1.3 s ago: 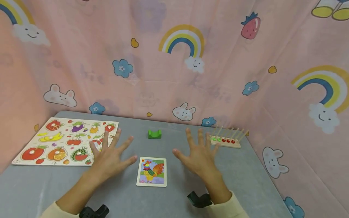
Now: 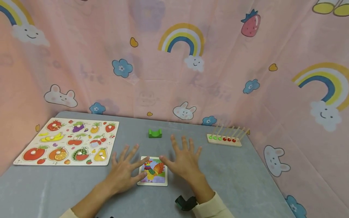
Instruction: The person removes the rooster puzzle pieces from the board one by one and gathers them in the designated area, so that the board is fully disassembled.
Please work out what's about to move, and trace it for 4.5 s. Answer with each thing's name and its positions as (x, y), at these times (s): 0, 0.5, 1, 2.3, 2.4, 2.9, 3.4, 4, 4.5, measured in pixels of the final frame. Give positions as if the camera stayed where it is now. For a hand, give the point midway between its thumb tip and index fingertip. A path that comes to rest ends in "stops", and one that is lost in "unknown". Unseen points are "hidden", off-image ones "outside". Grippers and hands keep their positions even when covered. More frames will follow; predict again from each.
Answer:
rooster head puzzle piece: (147, 163) (147, 163) (147, 163) (147, 163) (147, 163) (147, 161) (146, 161) (146, 159) (157, 152)
left hand: (153, 165) (154, 171) (155, 175) stops
right hand: (171, 145) (165, 146) (157, 150) (152, 162) (152, 162) (155, 160) (151, 160) (152, 157) (162, 151)

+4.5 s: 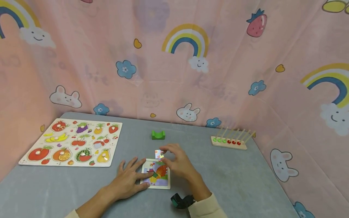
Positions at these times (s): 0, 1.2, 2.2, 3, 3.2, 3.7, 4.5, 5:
rooster head puzzle piece: (159, 154) (192, 149) (194, 153) stops
right hand: (165, 153) (197, 149) (199, 153) (201, 153) (201, 150) (198, 146) (185, 147) (173, 148)

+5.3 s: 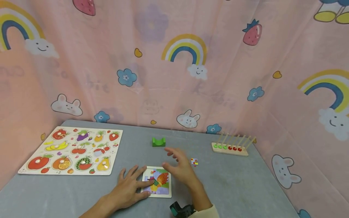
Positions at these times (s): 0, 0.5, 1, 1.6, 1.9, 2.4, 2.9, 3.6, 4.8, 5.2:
blue and green puzzle piece: (158, 173) (158, 173) (158, 173) (157, 172) (157, 172) (157, 172) (157, 172) (160, 171) (183, 161) (196, 158)
right hand: (168, 156) (163, 161) (161, 168) (161, 172) (161, 172) (164, 170) (162, 171) (163, 168) (188, 159) (201, 156)

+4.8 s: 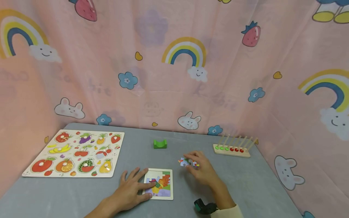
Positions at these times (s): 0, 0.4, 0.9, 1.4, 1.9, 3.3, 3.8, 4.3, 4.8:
blue and green puzzle piece: (184, 162) (197, 159) (205, 161) (208, 163) stops
right hand: (189, 160) (202, 157) (211, 158) (214, 159) (215, 160) (198, 155) (184, 157) (174, 163) (170, 169)

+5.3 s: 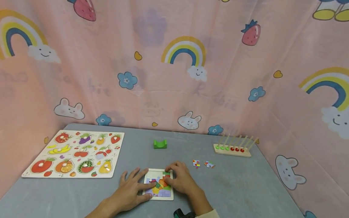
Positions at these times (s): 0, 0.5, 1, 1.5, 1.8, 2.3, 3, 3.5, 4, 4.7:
orange and green tail puzzle piece: (166, 174) (167, 175) (167, 175) (167, 175) (167, 175) (166, 175) (168, 175) (174, 170) (186, 165) (202, 162)
right hand: (169, 174) (169, 176) (170, 176) (170, 176) (169, 175) (169, 175) (171, 174) (179, 168) (190, 163) (206, 159)

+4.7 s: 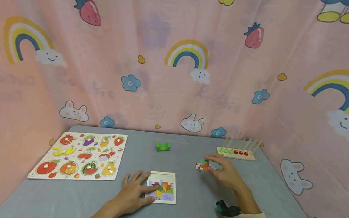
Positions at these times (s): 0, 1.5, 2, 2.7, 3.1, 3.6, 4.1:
orange and green tail puzzle piece: (204, 165) (227, 168) stops
right hand: (209, 162) (231, 165) (233, 165) (227, 158) (221, 158) (210, 159) (197, 163)

